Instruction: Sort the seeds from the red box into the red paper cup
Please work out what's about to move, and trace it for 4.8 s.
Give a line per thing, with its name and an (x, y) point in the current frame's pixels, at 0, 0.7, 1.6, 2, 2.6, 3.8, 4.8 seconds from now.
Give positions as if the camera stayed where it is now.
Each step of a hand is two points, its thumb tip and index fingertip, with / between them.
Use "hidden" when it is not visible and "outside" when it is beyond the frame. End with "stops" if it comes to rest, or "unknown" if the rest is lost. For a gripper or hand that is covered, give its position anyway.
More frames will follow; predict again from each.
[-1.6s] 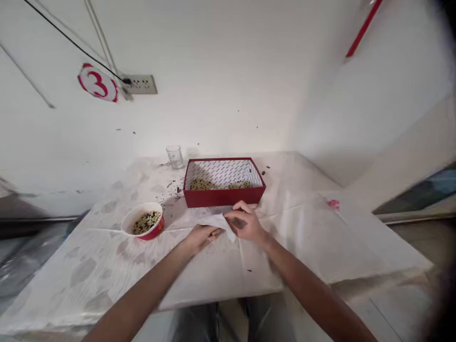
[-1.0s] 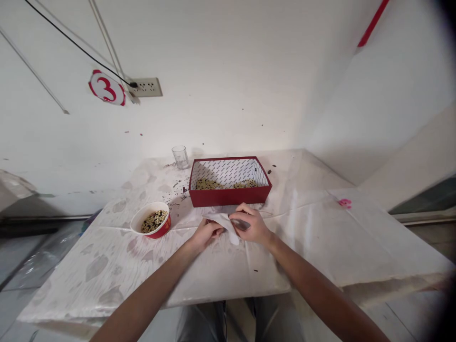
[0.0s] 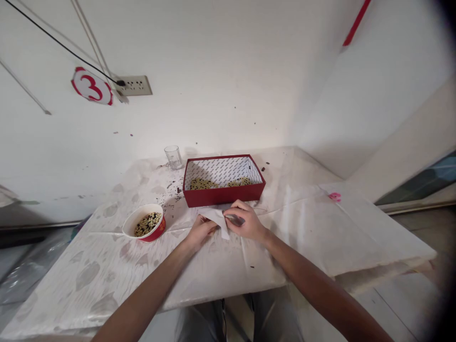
left hand: (224, 222)/(216, 225) (224, 222)/(215, 226) (225, 222)/(217, 230) (226, 220)/(222, 226) (226, 220)/(222, 225) (215, 211)/(218, 211) (215, 215)/(216, 209)
right hand: (227, 220)/(224, 215) (228, 220)/(224, 215) (229, 220)/(225, 216) (229, 219)/(225, 217) (228, 219)/(225, 217) (177, 191)/(175, 188) unknown

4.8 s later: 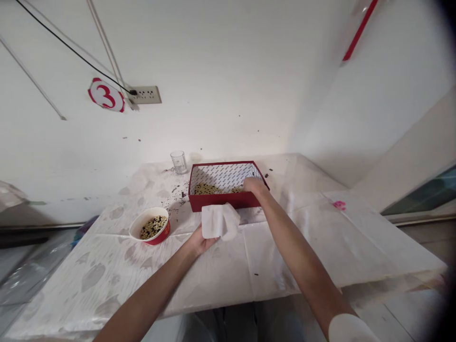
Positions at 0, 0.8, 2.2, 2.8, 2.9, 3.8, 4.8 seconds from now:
left hand: (219, 220)/(220, 213) (222, 221)/(220, 214) (227, 225)/(226, 215) (226, 225)/(224, 216) (226, 225)/(224, 216) (227, 227)/(227, 219) (226, 227)/(227, 219)

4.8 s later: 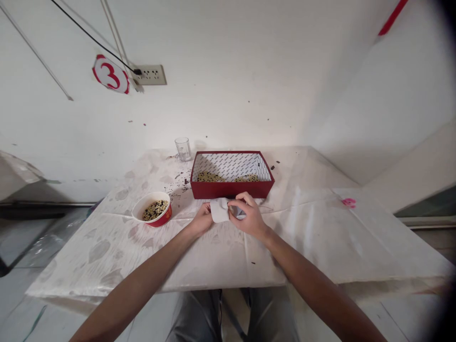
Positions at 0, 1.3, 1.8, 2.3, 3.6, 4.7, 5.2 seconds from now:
white tissue: (220, 210) (219, 210) (211, 206) (223, 211) (213, 213) (213, 208) (217, 210)
left hand: (226, 215)/(227, 208) (227, 216)/(228, 211) (220, 205)/(222, 204) (205, 197)/(213, 205) (216, 208)/(218, 202) (210, 203)/(216, 195) (213, 205)/(219, 200)
right hand: (231, 211)/(227, 205) (230, 211)/(227, 207) (213, 206)/(212, 203) (162, 200)/(156, 197) (249, 188)/(249, 186) unknown

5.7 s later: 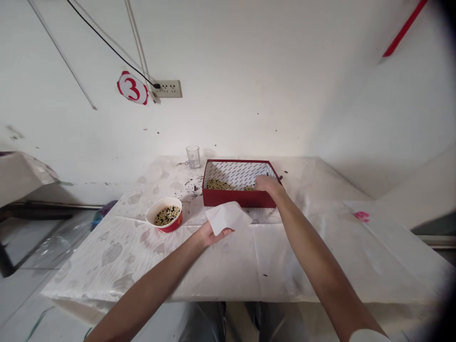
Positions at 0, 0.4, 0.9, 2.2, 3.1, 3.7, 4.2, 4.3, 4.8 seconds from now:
left hand: (226, 211)/(230, 209) (225, 210)/(220, 219) (236, 219)/(234, 217) (236, 221)/(229, 222) stops
right hand: (253, 189)/(256, 187) (250, 196)/(248, 197) (243, 216)/(239, 214) stops

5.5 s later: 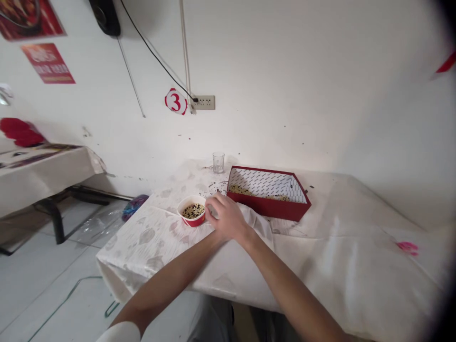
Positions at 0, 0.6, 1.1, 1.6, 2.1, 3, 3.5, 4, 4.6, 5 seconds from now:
white tissue: (255, 222) (233, 213) (249, 220) (250, 220) (259, 223) (249, 218) (247, 216) (248, 219) (252, 223) (252, 222)
small seed: hidden hidden hidden hidden (272, 176) (259, 214) stops
left hand: (239, 202)/(248, 206) (248, 206)/(248, 210) (249, 212)/(247, 214) (249, 215)/(247, 210) (257, 215)/(255, 210) (255, 217)/(253, 212) (254, 218)/(252, 216) (259, 222)/(257, 216) stops
right hand: (209, 209)/(206, 209) (233, 198)/(227, 195) (275, 192)/(278, 191) (273, 199)/(275, 196) (276, 182)/(271, 178) (263, 217)/(261, 209) (263, 220)/(260, 214) stops

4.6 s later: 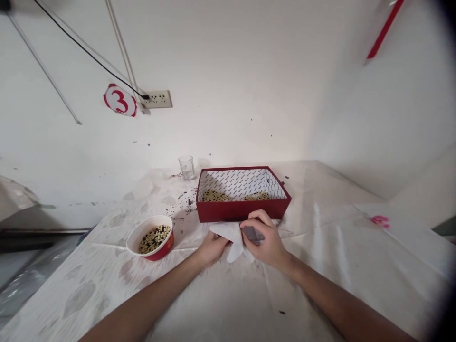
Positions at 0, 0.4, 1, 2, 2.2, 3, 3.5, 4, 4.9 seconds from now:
left hand: (238, 236)/(236, 226) (238, 234)/(235, 230) (238, 234)/(240, 230) (239, 235)/(240, 230) (238, 235)/(235, 233) (240, 234)/(244, 235) unknown
right hand: (245, 232)/(241, 228) (244, 232)/(239, 227) (244, 232)/(240, 229) (243, 231)/(239, 228) (244, 231)/(240, 227) (243, 232)/(241, 230) (208, 252)/(200, 253) (181, 212)/(181, 216) (251, 208)/(249, 208)

